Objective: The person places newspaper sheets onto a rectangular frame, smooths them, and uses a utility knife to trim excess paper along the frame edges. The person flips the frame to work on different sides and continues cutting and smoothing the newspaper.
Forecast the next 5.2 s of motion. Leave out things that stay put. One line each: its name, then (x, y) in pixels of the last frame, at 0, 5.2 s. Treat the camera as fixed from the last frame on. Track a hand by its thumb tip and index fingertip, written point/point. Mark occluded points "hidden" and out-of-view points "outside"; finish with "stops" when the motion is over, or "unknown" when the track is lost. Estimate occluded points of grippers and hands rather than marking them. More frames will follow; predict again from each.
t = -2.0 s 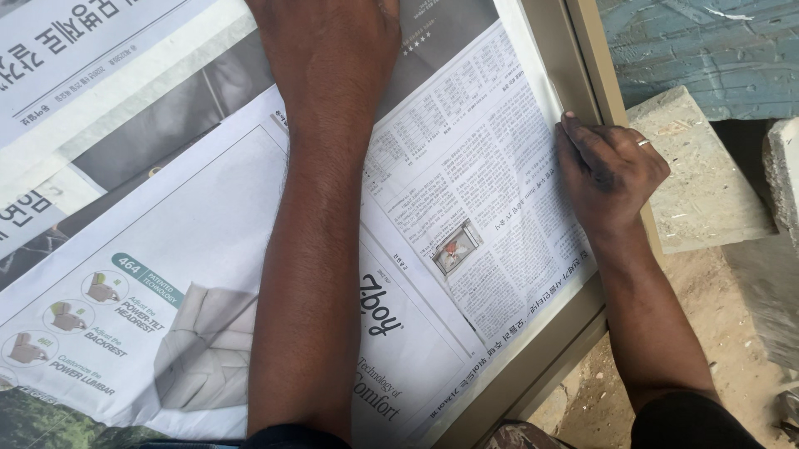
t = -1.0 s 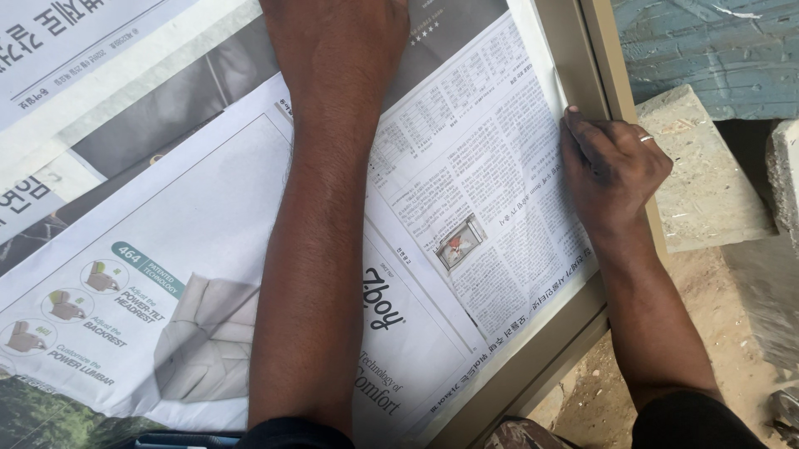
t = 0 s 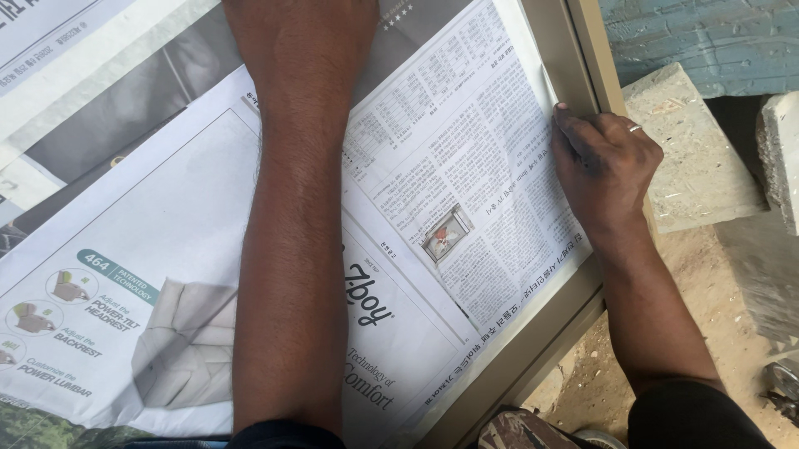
small gray metal knife blade: (553, 94) (577, 181)
right hand: (560, 120)/(560, 120) (580, 207)/(584, 202)

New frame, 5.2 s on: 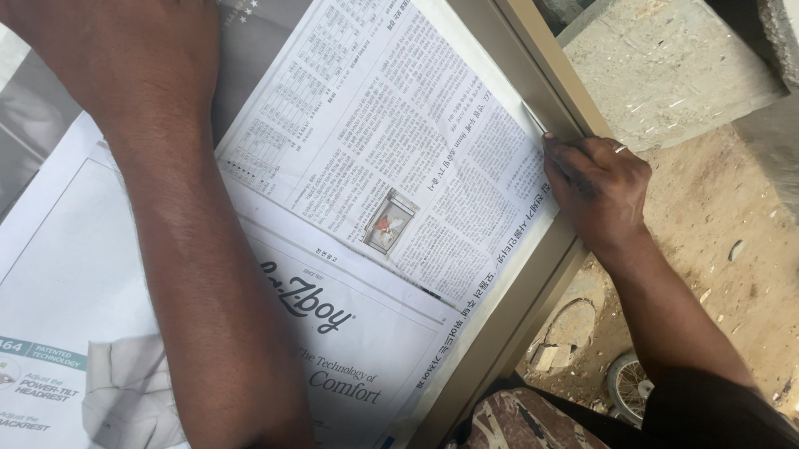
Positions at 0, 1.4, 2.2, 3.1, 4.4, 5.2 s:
small gray metal knife blade: (537, 122) (566, 160) (585, 185) (593, 185) (488, 241) (492, 152)
left hand: outside outside outside/(157, 3) outside outside outside
right hand: (547, 149)/(548, 144) (581, 189)/(580, 174) (593, 193)/(588, 183) (601, 189)/(595, 181) (488, 261)/(493, 250) (490, 150)/(483, 147)

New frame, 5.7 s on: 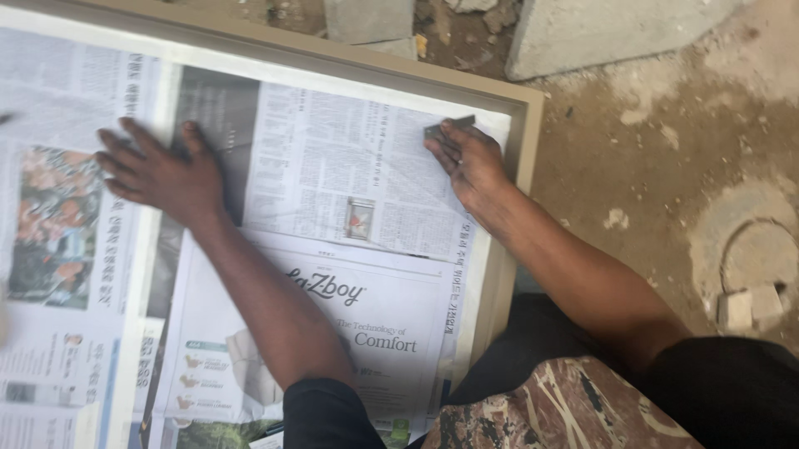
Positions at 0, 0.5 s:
small gray metal knife blade: (449, 126) (452, 199)
left hand: (189, 121)/(120, 120) (189, 103)/(121, 103)
right hand: (444, 127)/(439, 129) (462, 216)/(458, 206)

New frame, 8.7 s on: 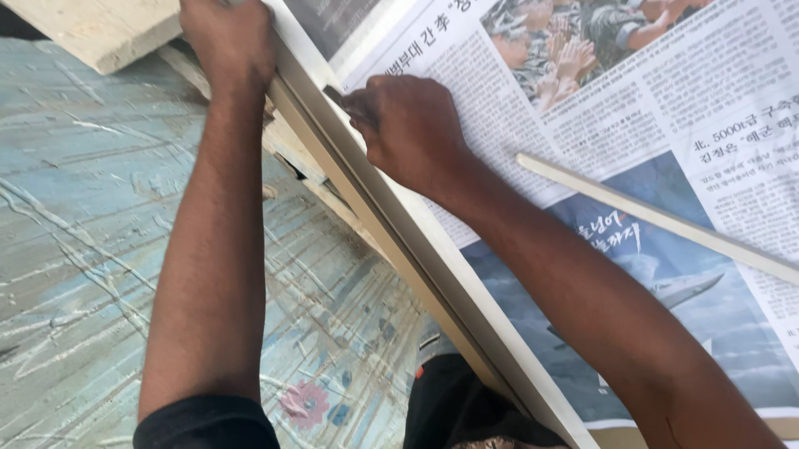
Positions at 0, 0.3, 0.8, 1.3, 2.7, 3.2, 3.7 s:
left hand: (250, 12)/outside (255, 13)/outside (261, 10)/outside (256, 18)/outside (249, 35)/outside (247, 36)/outside (253, 29)/outside
right hand: (354, 120)/(349, 106) (355, 122)/(370, 116) (360, 123)/(371, 119) (360, 129)/(356, 115) (364, 136)/(351, 118) stops

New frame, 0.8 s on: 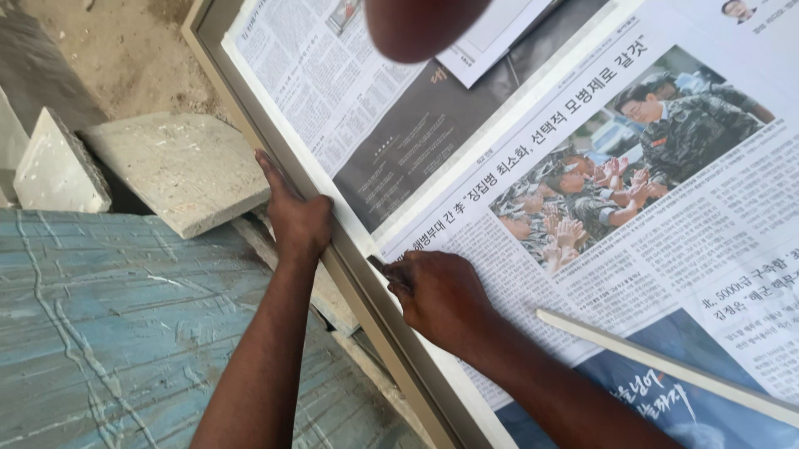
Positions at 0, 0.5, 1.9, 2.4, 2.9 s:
left hand: (323, 203)/(250, 150) (317, 207)/(251, 157) (309, 218)/(250, 171) (308, 218)/(249, 173) (313, 213)/(252, 171)
right hand: (393, 286)/(403, 282) (394, 290)/(390, 279) stops

